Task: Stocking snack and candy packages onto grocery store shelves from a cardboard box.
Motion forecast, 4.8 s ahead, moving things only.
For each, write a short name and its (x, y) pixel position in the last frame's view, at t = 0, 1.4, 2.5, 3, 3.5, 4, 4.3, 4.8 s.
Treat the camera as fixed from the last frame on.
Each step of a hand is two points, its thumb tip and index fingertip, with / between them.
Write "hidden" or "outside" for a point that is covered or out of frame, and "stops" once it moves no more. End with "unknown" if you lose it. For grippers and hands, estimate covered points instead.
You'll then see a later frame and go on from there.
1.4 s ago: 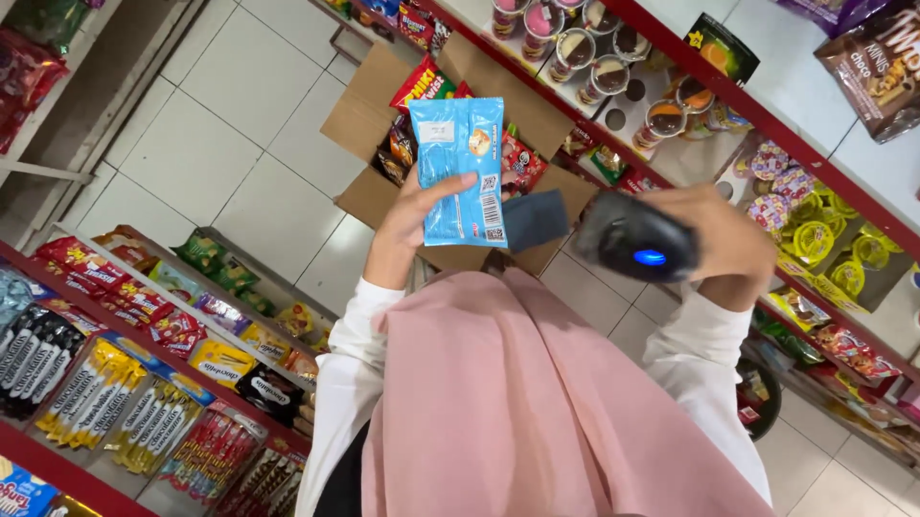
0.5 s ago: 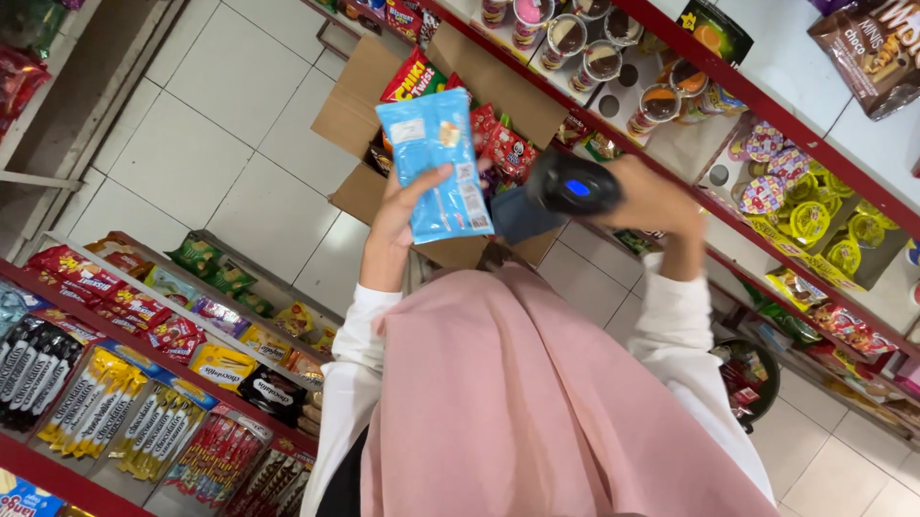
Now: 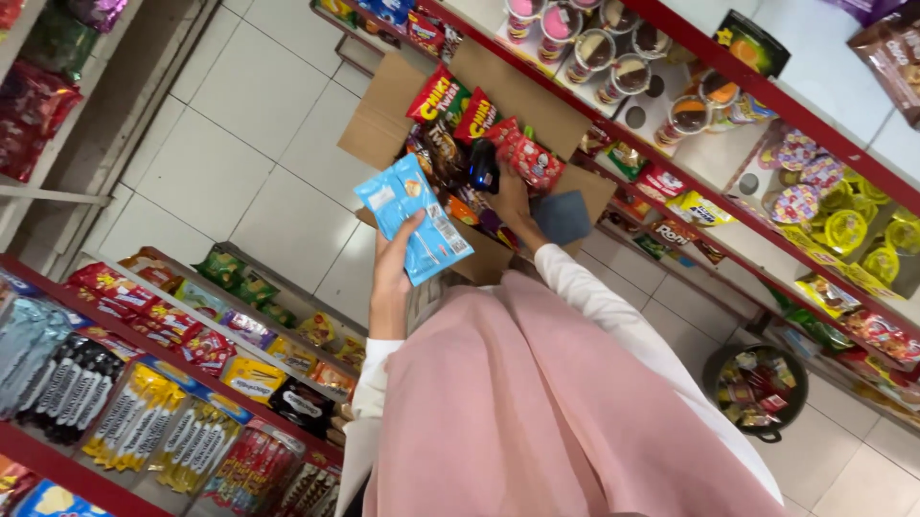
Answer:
light blue Hello Panda packet: (414, 220) (509, 255) (801, 382) outside outside outside outside outside
black handheld barcode scanner: (483, 165) (503, 197) stops
left hand: (423, 215)/(417, 192) (481, 228)/(483, 214) (763, 359)/(765, 342) outside outside outside outside outside
right hand: (483, 193)/(499, 159) (569, 283)/(563, 279) (817, 440)/(851, 449) outside outside outside outside outside

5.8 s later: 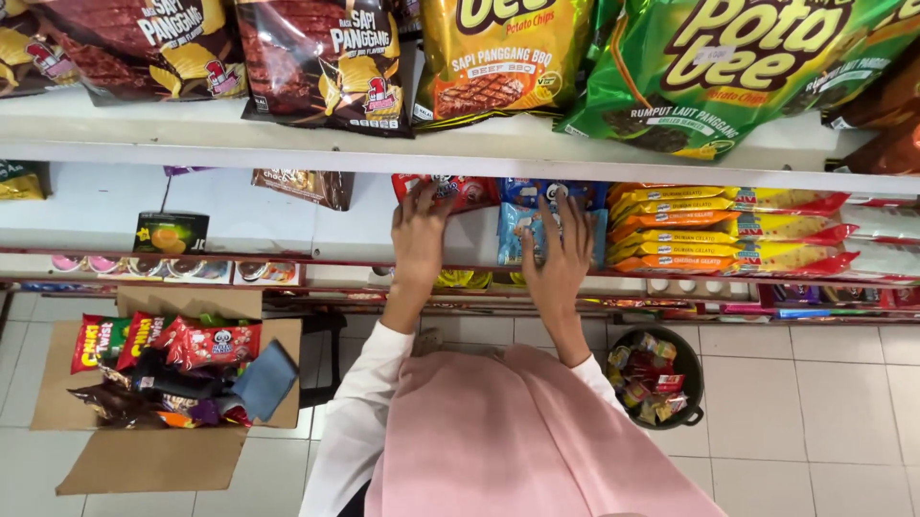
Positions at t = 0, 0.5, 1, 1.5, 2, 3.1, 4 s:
light blue Hello Panda packet: (546, 236) (544, 233) (547, 232) (545, 228) (552, 225) (499, 229) hidden
red Hello Panda packet: (446, 191) (440, 194) (439, 206) (423, 191) stops
left hand: (440, 217)/(450, 196) (416, 210)/(435, 188) (463, 206)/(453, 180) (480, 217)/(465, 178) (530, 246)/(539, 210) outside (208, 506)/(196, 498)
right hand: (528, 229)/(540, 200) (528, 224)/(539, 195) (523, 224)/(544, 192) (526, 229)/(549, 195) (551, 260)/(562, 229) (508, 277)/(515, 248) (285, 395)/(287, 388)

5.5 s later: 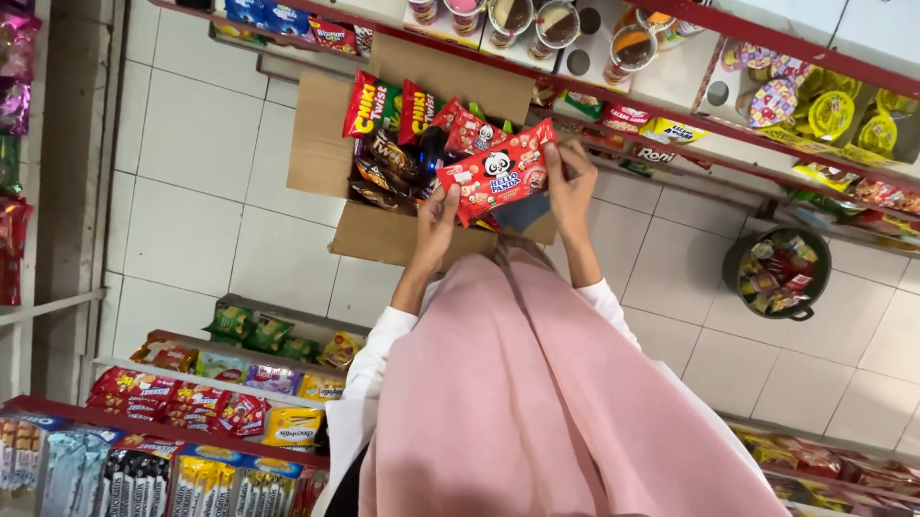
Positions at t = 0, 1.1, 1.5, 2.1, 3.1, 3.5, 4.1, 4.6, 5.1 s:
black handheld barcode scanner: (430, 161) (433, 149) (434, 144) (452, 154) (511, 118) (508, 217) (484, 250) (475, 240) (433, 157)
red Hello Panda packet: (499, 172) (419, 168) (345, 240) (379, 229) (436, 194) (391, 173) (381, 179) (375, 184) (350, 241)
left hand: (455, 188)/(469, 179) (359, 193)/(405, 163) (353, 223)/(357, 197) (419, 229)/(435, 222) (401, 213)/(413, 194) (349, 208)/(376, 180) (337, 216)/(364, 186) (333, 219)/(358, 190) (358, 259)/(339, 245)
right hand: (549, 146)/(546, 160) (537, 192)/(556, 163) (446, 176)/(449, 131) (446, 201)/(435, 180) (499, 159)/(502, 142) (508, 247)/(508, 223) (484, 280)/(481, 271) (477, 270)/(475, 254) (443, 183)/(444, 149)

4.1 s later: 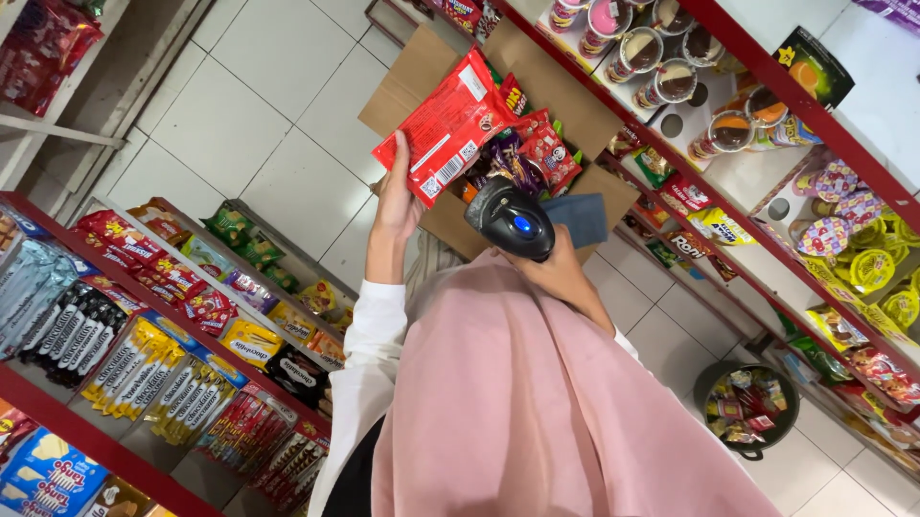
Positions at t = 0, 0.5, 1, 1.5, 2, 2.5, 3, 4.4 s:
black handheld barcode scanner: (512, 220) (506, 211) (487, 147) (491, 138) (531, 188) stops
red Hello Panda packet: (446, 126) (437, 130) (384, 181) (402, 179) (516, 229) (642, 284) (686, 370) outside
left hand: (395, 136)/(428, 126) (389, 138)/(419, 129) (385, 196)/(372, 180) (394, 193)/(388, 180) (505, 235)/(512, 219) (587, 288)/(591, 244) (680, 380)/(682, 362) outside
right hand: (499, 248)/(499, 242) (495, 240)/(499, 226) (486, 175)/(500, 146) (487, 168)/(507, 132) (548, 247)/(542, 238) (653, 326)/(660, 314) (734, 459)/(778, 464) outside

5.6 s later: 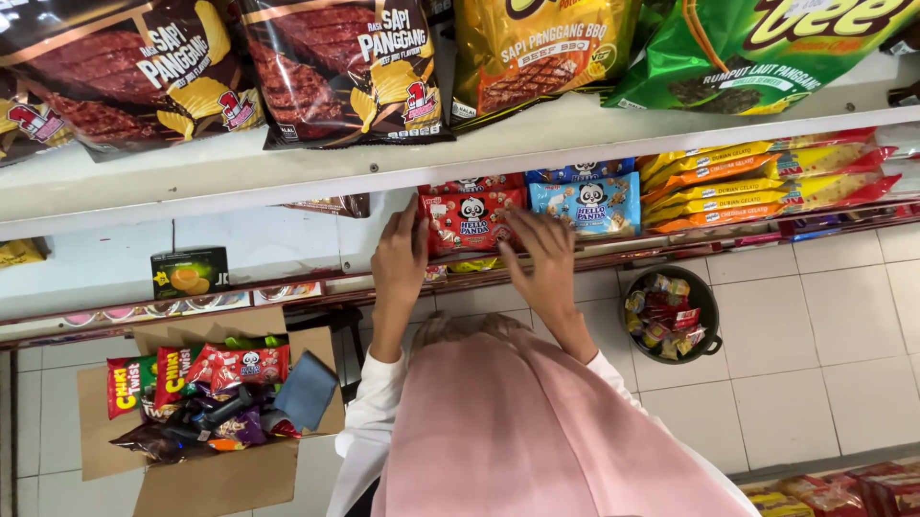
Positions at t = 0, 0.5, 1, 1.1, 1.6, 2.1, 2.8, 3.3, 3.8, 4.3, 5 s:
red Hello Panda packet: (473, 220) (475, 221) (476, 221) (478, 223) (478, 228) (407, 238) stops
red Hello Panda packet: (247, 365) (247, 365) (247, 365) (247, 365) (247, 365) (247, 365) (247, 365) (247, 365) (247, 365) (226, 378) (125, 402)
left hand: (422, 220)/(411, 193) (436, 221)/(418, 183) (474, 243)/(464, 203) (480, 244)/(473, 201) (478, 248)/(467, 214) (394, 435)/(405, 415) outside/(389, 507) outside (143, 438)/(138, 428) (246, 379)/(238, 371) (132, 410)/(151, 401)
right hand: (503, 238)/(509, 213) (490, 245)/(488, 224) (492, 243)/(492, 219) (491, 248)/(492, 218) (495, 251)/(493, 227) (542, 277)/(528, 263) outside outside (167, 506)/(182, 514) (254, 380)/(246, 348) (259, 345)/(271, 337)

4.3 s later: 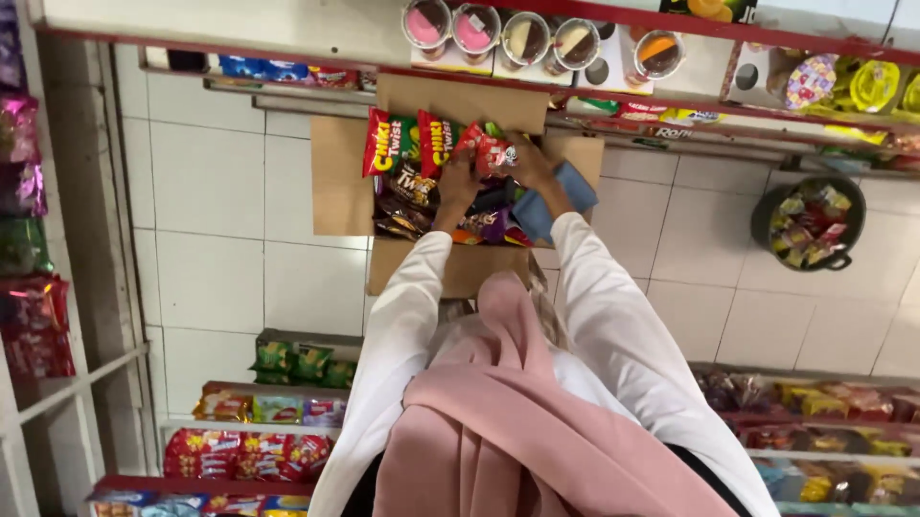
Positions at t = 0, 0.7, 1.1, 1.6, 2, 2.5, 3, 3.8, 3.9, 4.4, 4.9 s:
red Hello Panda packet: (492, 155) (425, 141) (384, 143) (373, 148) (481, 191) (506, 196) (536, 219) (706, 337) (727, 347) (789, 318) outside
red Hello Panda packet: (473, 142) (473, 142) (476, 133) (477, 114) (462, 154) (527, 181) (655, 251) outside outside outside outside
left hand: (485, 165)/(475, 153) (402, 153)/(404, 152) (349, 157)/(370, 151) (327, 160)/(361, 145) (419, 159)/(449, 147) (450, 164)/(472, 168) (489, 178)/(506, 189) (683, 331)/(676, 307) (701, 337)/(696, 312) (760, 299)/(752, 278) outside/(919, 179)
right hand: (499, 169)/(502, 130) (511, 132)/(516, 128) (496, 161)/(509, 140) (520, 143)/(525, 131) (504, 179)/(515, 157) (552, 172)/(553, 177) (593, 206)/(588, 207) (741, 334)/(732, 331) (763, 344)/(756, 340) (784, 328)/(795, 313) outside

